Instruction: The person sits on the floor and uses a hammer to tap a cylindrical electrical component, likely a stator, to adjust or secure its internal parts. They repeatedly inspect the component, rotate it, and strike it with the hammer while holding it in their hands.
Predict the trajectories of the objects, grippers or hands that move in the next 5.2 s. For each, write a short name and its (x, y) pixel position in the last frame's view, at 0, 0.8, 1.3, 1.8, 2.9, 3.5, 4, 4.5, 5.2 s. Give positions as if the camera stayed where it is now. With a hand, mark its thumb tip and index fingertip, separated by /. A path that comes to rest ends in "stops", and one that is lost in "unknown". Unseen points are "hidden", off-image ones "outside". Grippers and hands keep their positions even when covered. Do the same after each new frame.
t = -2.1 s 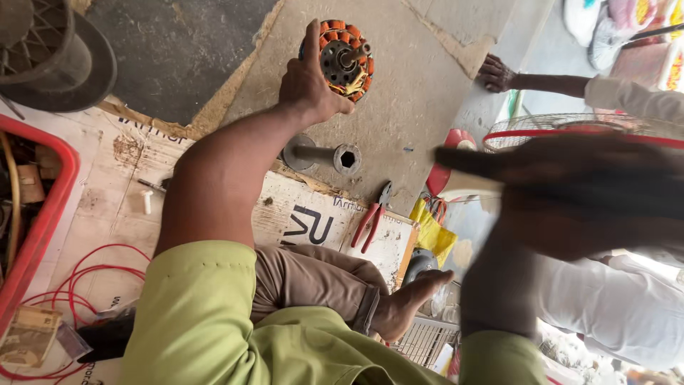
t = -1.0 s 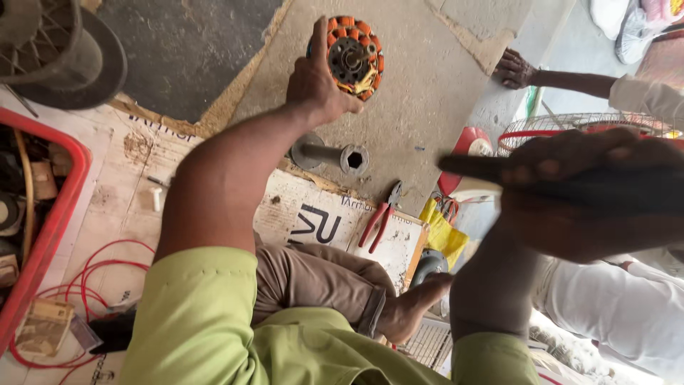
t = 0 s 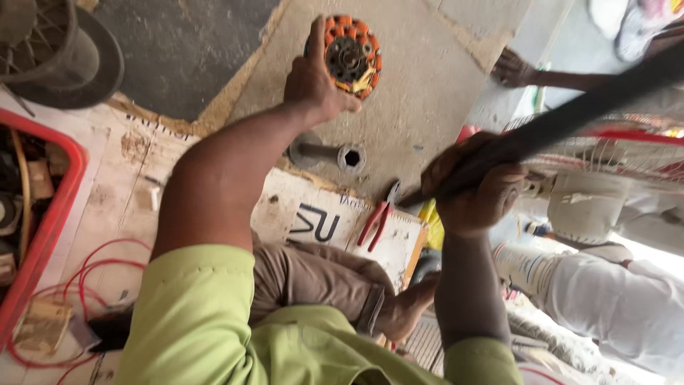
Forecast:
stator with orange copper coils: (346, 58) (344, 58) (343, 56) (338, 59) (319, 170) (336, 237) (304, 243) (264, 216) (298, 219)
hammer with dark handle: (556, 124) (426, 117) (383, 148) (399, 222) (359, 261) stops
small metal ball bearing: (349, 58) (349, 58) (349, 58) (349, 58) (332, 188) (345, 246) (399, 216) (389, 197) (376, 255)
left hand: (359, 111)/(317, 10) (359, 111)/(318, 5) (363, 105)/outside (357, 94)/(296, 10) (299, 202)/(293, 170) (324, 272)/(311, 246) (286, 269)/(280, 244) (245, 241)/(242, 220) (283, 245)/(279, 222)
right hand: (500, 171)/(457, 157) (424, 154)/(408, 157) (392, 165)/(378, 181) (383, 244)/(387, 243) (381, 216)/(383, 207) (333, 260)/(341, 244) (409, 217)/(405, 209) (361, 205)/(373, 182) (334, 230)/(314, 208)

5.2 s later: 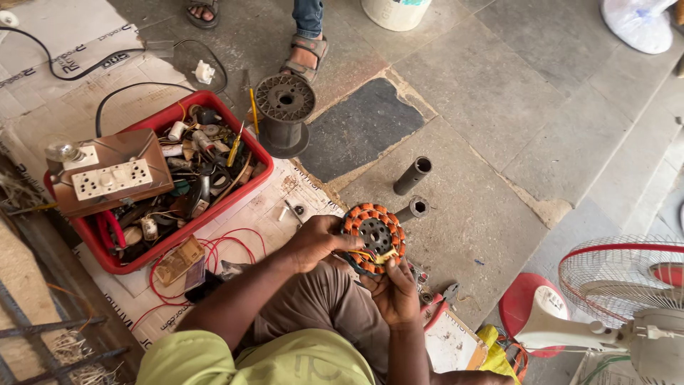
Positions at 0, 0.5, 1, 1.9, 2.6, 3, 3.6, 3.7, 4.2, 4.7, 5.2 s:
stator with orange copper coils: (372, 237) (471, 256) (522, 257) (336, 276) (303, 283) (300, 292) (295, 289) (306, 283) (350, 279) (392, 242) (417, 220)
small cardboard box: hidden hidden (350, 145) (319, 322) stops
brown cloth rag: hidden hidden hidden outside (254, 345) (252, 347) (203, 349) (191, 264) stops
right hand: (395, 258)/(384, 243) (490, 300)/(482, 267) (540, 314)/(521, 271) (359, 302)/(355, 274) (310, 314)/(311, 281) (304, 314)/(308, 286) (315, 312)/(318, 277) (323, 309)/(328, 272) (394, 298)/(371, 279) (413, 296)/(402, 274) (437, 237)/(431, 229)

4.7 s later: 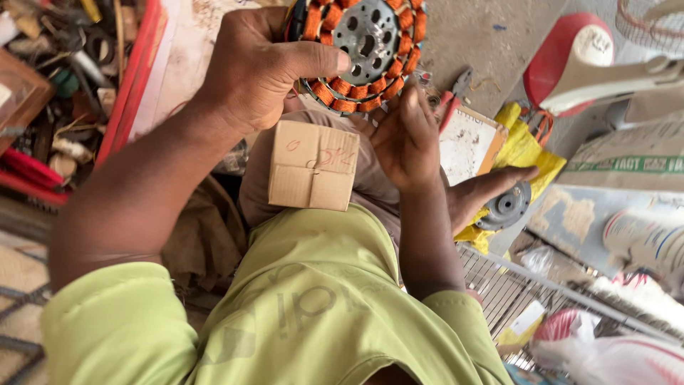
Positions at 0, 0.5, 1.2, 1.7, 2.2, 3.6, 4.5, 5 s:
stator with orange copper coils: (361, 45) outside outside (404, 15) (413, 30) hidden outside hidden
hammer with dark handle: (423, 79) (423, 79) (423, 79) (448, 81) (415, 4) outside (402, 17) (421, 13)
left hand: (337, 61)/(339, 38) outside outside unknown
right hand: (415, 106)/(396, 81) (440, 0)/outside (446, 20)/(436, 23) (433, 94)/(439, 85) (437, 59)/(458, 27) (442, 39)/outside (413, 55)/(432, 16) (429, 49)/(447, 12)

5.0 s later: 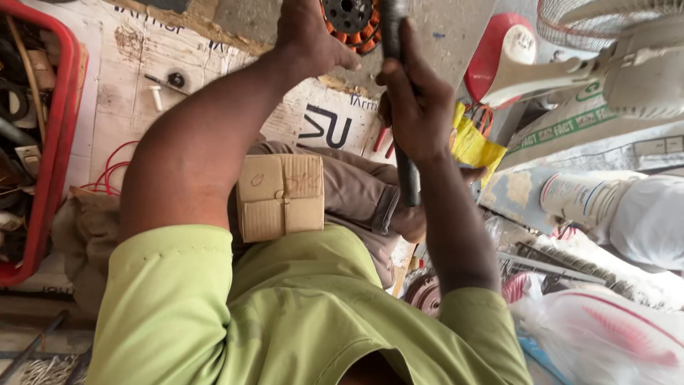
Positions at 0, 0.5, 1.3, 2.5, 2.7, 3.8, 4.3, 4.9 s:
stator with orange copper coils: hidden hidden (315, 2) outside (332, 18) (309, 72) (342, 26) (342, 29)
hammer with dark handle: (400, 86) (400, 110) (422, 132) (349, 156) (353, 163) stops
right hand: (386, 72)/(399, 34) (378, 68)/(387, 40) (383, 125)/(402, 89) (330, 117)/(334, 115) (356, 115)/(357, 105) (330, 117)/(341, 80) (391, 13)/(377, 2) (387, 17)/(380, 2)

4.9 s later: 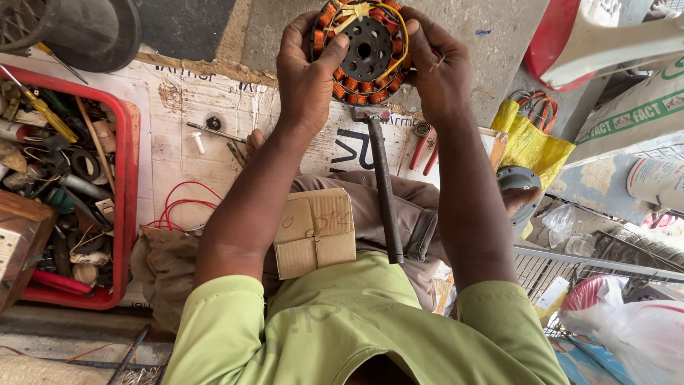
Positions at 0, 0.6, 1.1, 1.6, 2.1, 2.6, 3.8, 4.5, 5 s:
stator with orange copper coils: (361, 50) (359, 47) (362, 42) (368, 40) (373, 39) (376, 37) (374, 31) stops
hammer with dark handle: (383, 182) (383, 182) (386, 176) (451, 136) (430, 132) (425, 126) (404, 134) (428, 124) (399, 140)
left hand: (340, 41)/(325, 14) (345, 37)/outside (356, 55)/outside (386, 96)/(320, 3) (389, 90)/(336, 4) (393, 88)/(342, 1) (396, 80)/outside (396, 80)/outside (396, 82)/outside
right hand: (408, 32)/(402, 13) (427, 44)/(427, 25) (366, 149)/(377, 127) (446, 119)/(456, 85) (418, 96)/(434, 54) (424, 85)/(437, 52) (409, 81)/(418, 49) (432, 83)/(442, 44) (415, 79)/(434, 30)

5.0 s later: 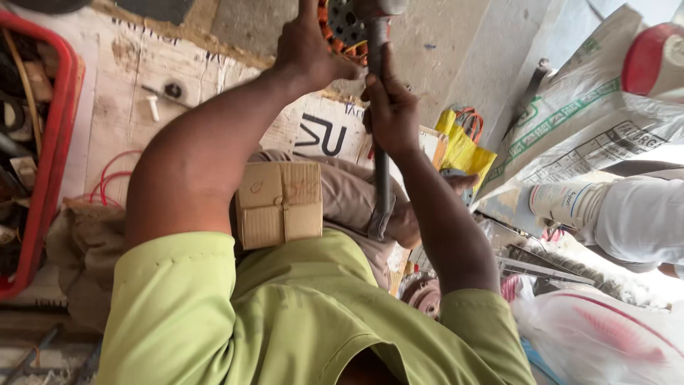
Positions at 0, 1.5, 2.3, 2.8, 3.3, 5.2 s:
stator with orange copper coils: (347, 21) (354, 20) (353, 20) (353, 17) (349, 21) (186, 140)
hammer with dark handle: (379, 98) (421, 90) (414, 98) (426, 88) (436, 110) (375, 170)
left hand: (363, 72)/outside (370, 69)/outside (367, 73)/outside (367, 74)/outside (367, 72)/outside (143, 215)/(128, 192)
right hand: (386, 61)/(402, 23) (415, 64)/(434, 21) (417, 59)/(434, 20) (427, 57)/(445, 16) (454, 90)/(476, 55) (359, 144)/(355, 142)

